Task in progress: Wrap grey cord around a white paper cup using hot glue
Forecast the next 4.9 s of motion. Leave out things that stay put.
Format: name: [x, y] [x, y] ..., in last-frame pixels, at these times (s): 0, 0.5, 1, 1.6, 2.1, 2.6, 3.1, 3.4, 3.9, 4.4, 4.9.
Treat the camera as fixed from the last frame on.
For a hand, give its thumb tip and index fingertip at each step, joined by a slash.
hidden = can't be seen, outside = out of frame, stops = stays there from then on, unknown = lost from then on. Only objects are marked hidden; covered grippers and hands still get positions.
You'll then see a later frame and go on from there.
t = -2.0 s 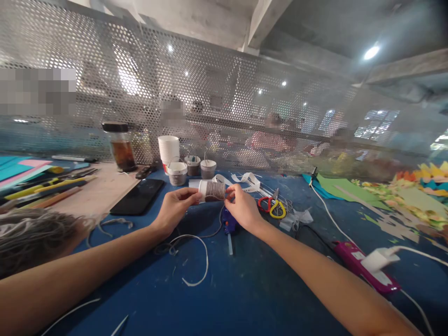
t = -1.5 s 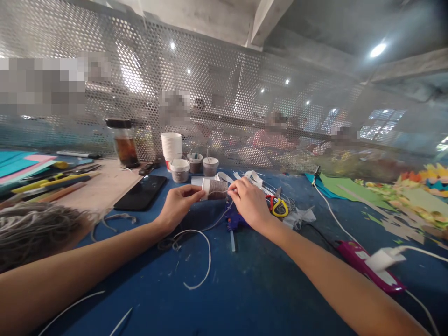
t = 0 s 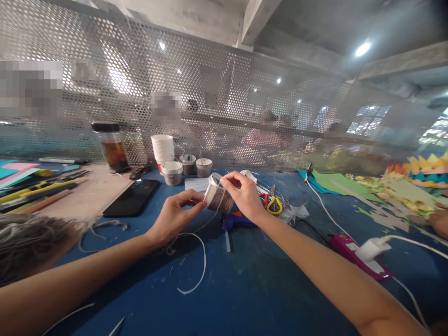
cord-wrapped white paper cup: [219, 196] [220, 197] [220, 197] [221, 198] [222, 198] [222, 198] [217, 194] [216, 194] [214, 199] [211, 203] [210, 203]
grey cord strand: [204, 226] [204, 225] [205, 226] [205, 226] [205, 226] [205, 225] [206, 211] [172, 245] [174, 246] [175, 250] [173, 252]
left hand: [207, 203]/[209, 204] [207, 204]/[209, 205] [209, 205]/[211, 207] [210, 206]/[211, 208] [210, 207]/[212, 208] [210, 207]/[211, 208] [204, 200]/[206, 200] [203, 201]/[206, 199] [204, 201]/[205, 202] [199, 203]/[198, 205] [198, 205]/[198, 206]
right hand: [225, 179]/[222, 184] [224, 182]/[223, 186] [224, 184]/[223, 187] [224, 186]/[223, 189] [224, 186]/[224, 190] [226, 185]/[225, 190] [226, 178]/[221, 185] [216, 194]/[219, 182] [213, 206]/[214, 187] [230, 196]/[229, 190] [241, 222]/[237, 215]

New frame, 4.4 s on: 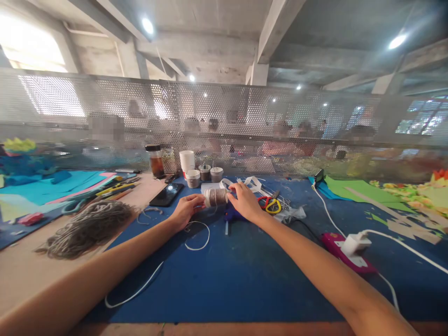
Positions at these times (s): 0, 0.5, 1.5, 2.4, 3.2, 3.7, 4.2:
cord-wrapped white paper cup: [215, 198] [214, 198] [216, 199] [224, 206] [223, 202] stops
bundle of grey cords: [90, 227] [90, 227] [90, 227] [90, 227] [93, 226] [152, 204] [146, 208]
left hand: [206, 197]/[206, 199] [205, 198]/[206, 199] [206, 200]/[208, 200] [212, 206]/[214, 207] [107, 218]/[109, 207] [165, 192]/[162, 175] [210, 200]/[215, 199]
right hand: [229, 194]/[229, 189] [238, 214]/[235, 210] [240, 215]/[238, 206] [230, 216]/[228, 196] [230, 214]/[230, 196] stops

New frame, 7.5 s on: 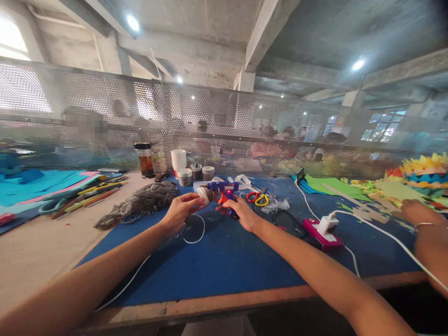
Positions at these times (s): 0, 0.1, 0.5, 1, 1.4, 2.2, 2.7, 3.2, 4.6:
blue hot glue gun: [224, 190] [225, 189] [235, 184] [231, 186] [233, 185] [225, 188] stops
right hand: [225, 203]/[221, 200] [225, 203]/[220, 199] [231, 195]/[227, 191] [228, 198]/[225, 195] [230, 195]/[226, 192] [224, 203]/[218, 200] [226, 199]/[221, 197] [225, 200]/[219, 195] [225, 201]/[218, 199]

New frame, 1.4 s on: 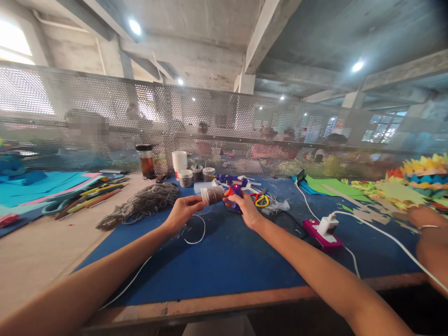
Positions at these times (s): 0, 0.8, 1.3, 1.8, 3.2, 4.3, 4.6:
blue hot glue gun: [233, 186] [226, 189] [230, 187] [228, 187] [227, 188] [223, 190] [223, 190]
right hand: [230, 196]/[227, 193] [225, 204]/[218, 201] [226, 200]/[222, 197] [225, 201]/[220, 196] [225, 202]/[219, 200] [222, 205]/[217, 201] [222, 205]/[217, 201]

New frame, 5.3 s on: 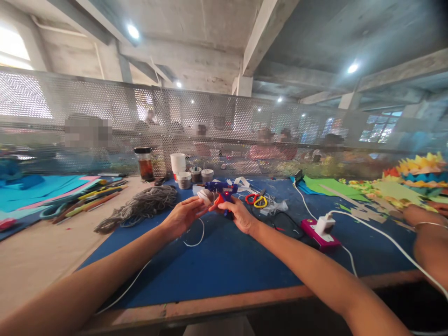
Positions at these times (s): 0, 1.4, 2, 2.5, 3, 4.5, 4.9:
cord-wrapped white paper cup: [205, 197] [206, 197] [208, 199] [205, 201] hidden hidden [202, 209]
blue hot glue gun: [223, 190] [222, 190] [221, 191] [220, 193] [213, 197] stops
right hand: [221, 204]/[216, 201] [220, 205]/[214, 204] [219, 205]/[213, 202] [217, 208]/[213, 205] [213, 211]/[208, 208] [211, 214]/[206, 209] [211, 216]/[205, 211]

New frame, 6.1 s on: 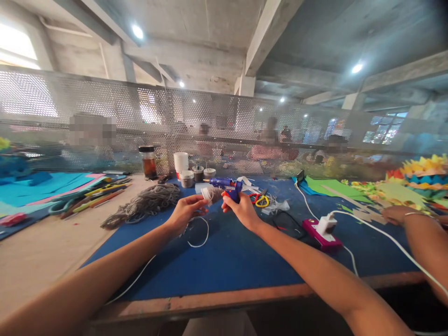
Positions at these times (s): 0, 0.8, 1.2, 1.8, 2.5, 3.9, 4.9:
cord-wrapped white paper cup: [211, 195] [210, 196] [204, 197] [206, 187] [205, 189] stops
blue hot glue gun: [229, 187] [223, 191] [222, 192] [218, 196] [226, 190] [224, 194] [223, 195]
left hand: [209, 201]/[208, 201] [210, 202]/[212, 201] [206, 200]/[206, 197] [200, 198]/[200, 194] [202, 196]/[202, 195] [206, 200]/[205, 198] [206, 199]/[204, 198]
right hand: [227, 196]/[223, 195] [221, 201]/[217, 200] [218, 204]/[215, 202] [216, 210]/[212, 209] [224, 200]/[221, 199] [222, 201]/[226, 197] [223, 202]/[227, 198]

